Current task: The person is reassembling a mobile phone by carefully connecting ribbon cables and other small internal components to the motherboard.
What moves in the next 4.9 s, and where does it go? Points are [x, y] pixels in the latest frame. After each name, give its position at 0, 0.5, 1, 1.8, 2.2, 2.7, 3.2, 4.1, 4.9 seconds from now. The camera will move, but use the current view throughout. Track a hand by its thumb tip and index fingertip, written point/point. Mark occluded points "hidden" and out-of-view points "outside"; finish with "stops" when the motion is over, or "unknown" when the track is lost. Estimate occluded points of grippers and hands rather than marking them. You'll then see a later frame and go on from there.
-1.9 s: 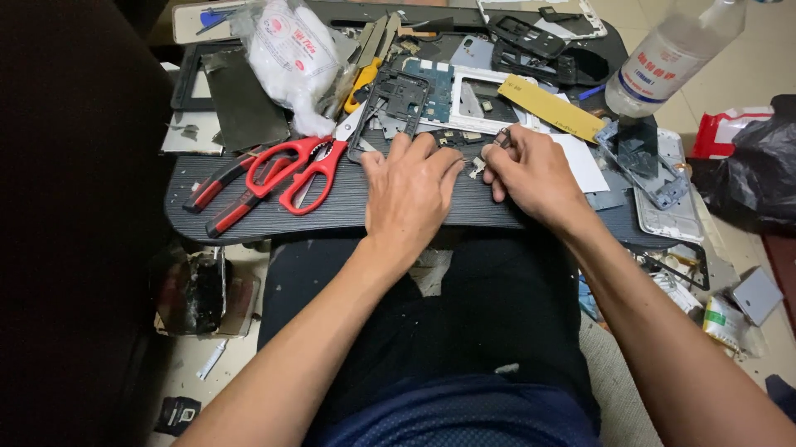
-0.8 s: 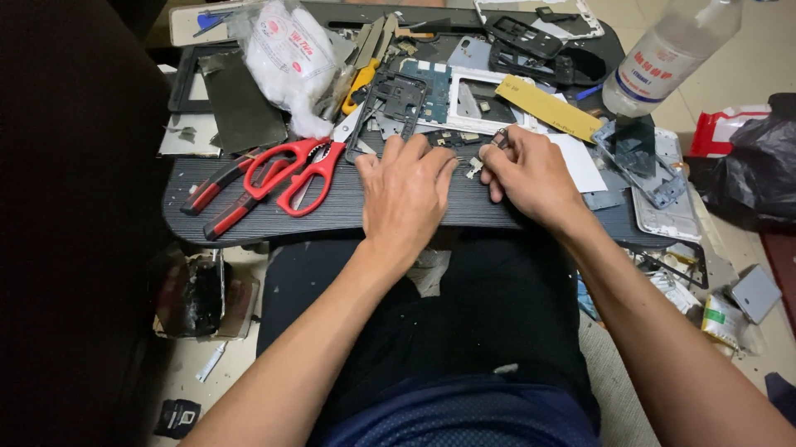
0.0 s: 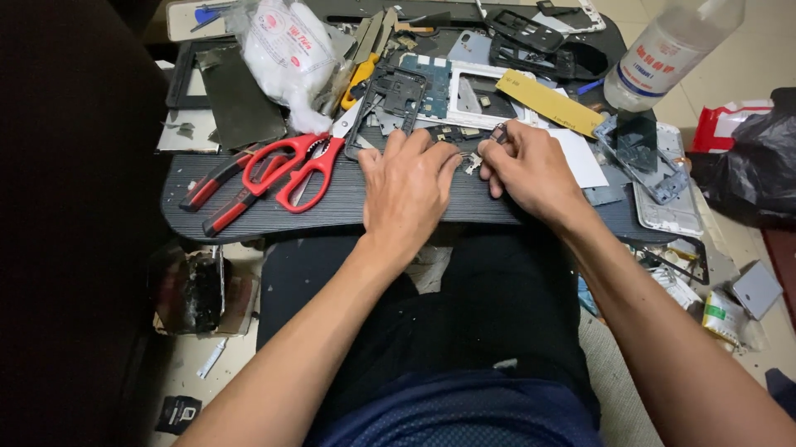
small dark phone component with metal tabs: [474, 160] [473, 161] [472, 166] [469, 172] stops
left hand: [458, 155]/[453, 156] [453, 157]/[448, 160] [459, 163]/[455, 163] [455, 164]/[450, 162] [455, 169]/[450, 170] stops
right hand: [484, 148]/[486, 166] [481, 149]/[483, 169] [481, 149]/[483, 151] [486, 171]/[484, 162] stops

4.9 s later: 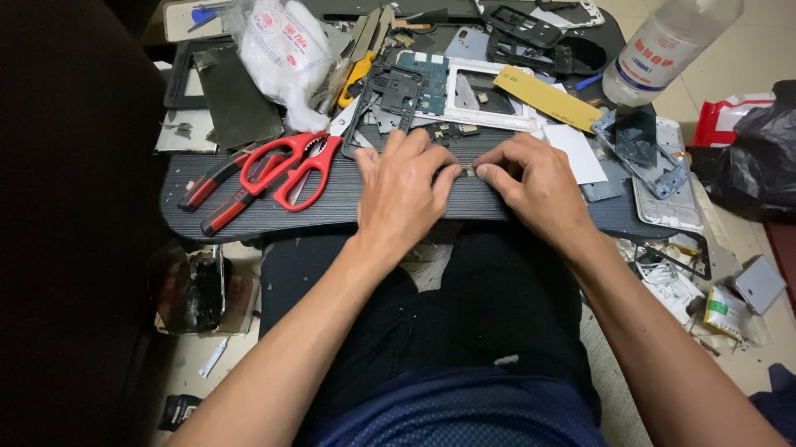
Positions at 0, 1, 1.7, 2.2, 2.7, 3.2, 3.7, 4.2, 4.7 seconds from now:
left hand: [452, 168]/[447, 171] [452, 169]/[447, 171] [451, 168]/[446, 169] [453, 170]/[446, 170] [451, 170]/[446, 172] [451, 170]/[445, 170] [444, 166]/[440, 166] [445, 158]/[440, 158] [448, 157]/[439, 155]

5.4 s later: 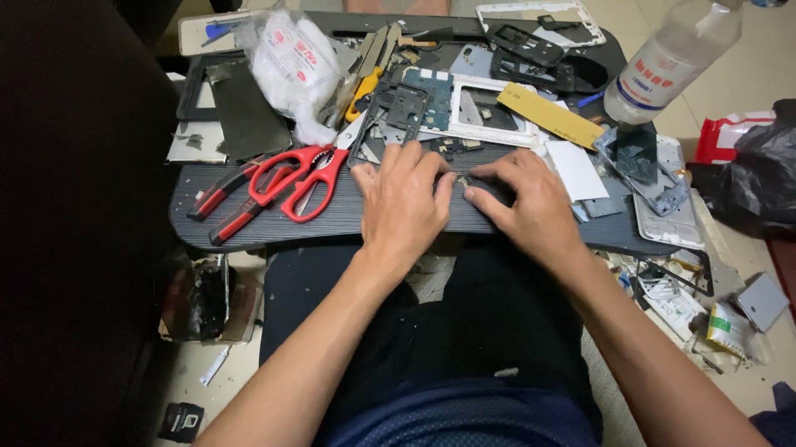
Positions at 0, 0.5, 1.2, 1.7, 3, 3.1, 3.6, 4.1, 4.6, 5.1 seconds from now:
right hand: [470, 194]/[478, 176] [474, 185]/[488, 186] [476, 183]/[488, 187] [475, 182]/[487, 186] [476, 183]/[488, 186] [476, 184]/[490, 187] [475, 183]/[490, 185] [477, 181]/[491, 183] [471, 178]/[493, 178] [478, 172]/[492, 179]

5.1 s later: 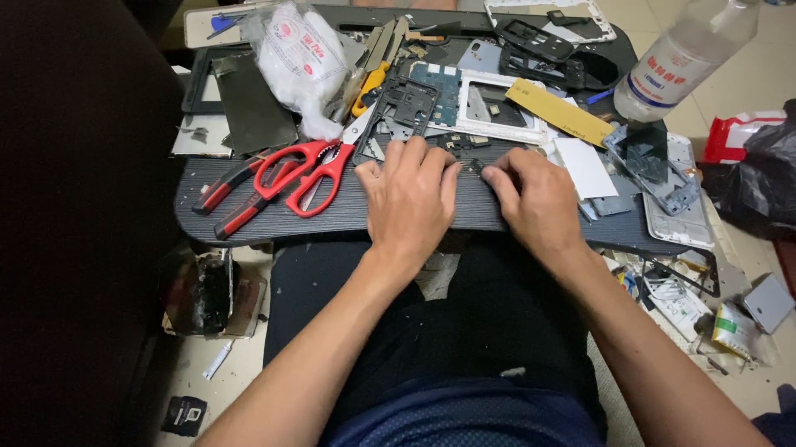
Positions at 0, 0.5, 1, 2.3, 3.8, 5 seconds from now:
right hand: [485, 169]/[499, 176] [488, 164]/[498, 176] [490, 162]/[497, 175] [499, 164]/[492, 161] stops

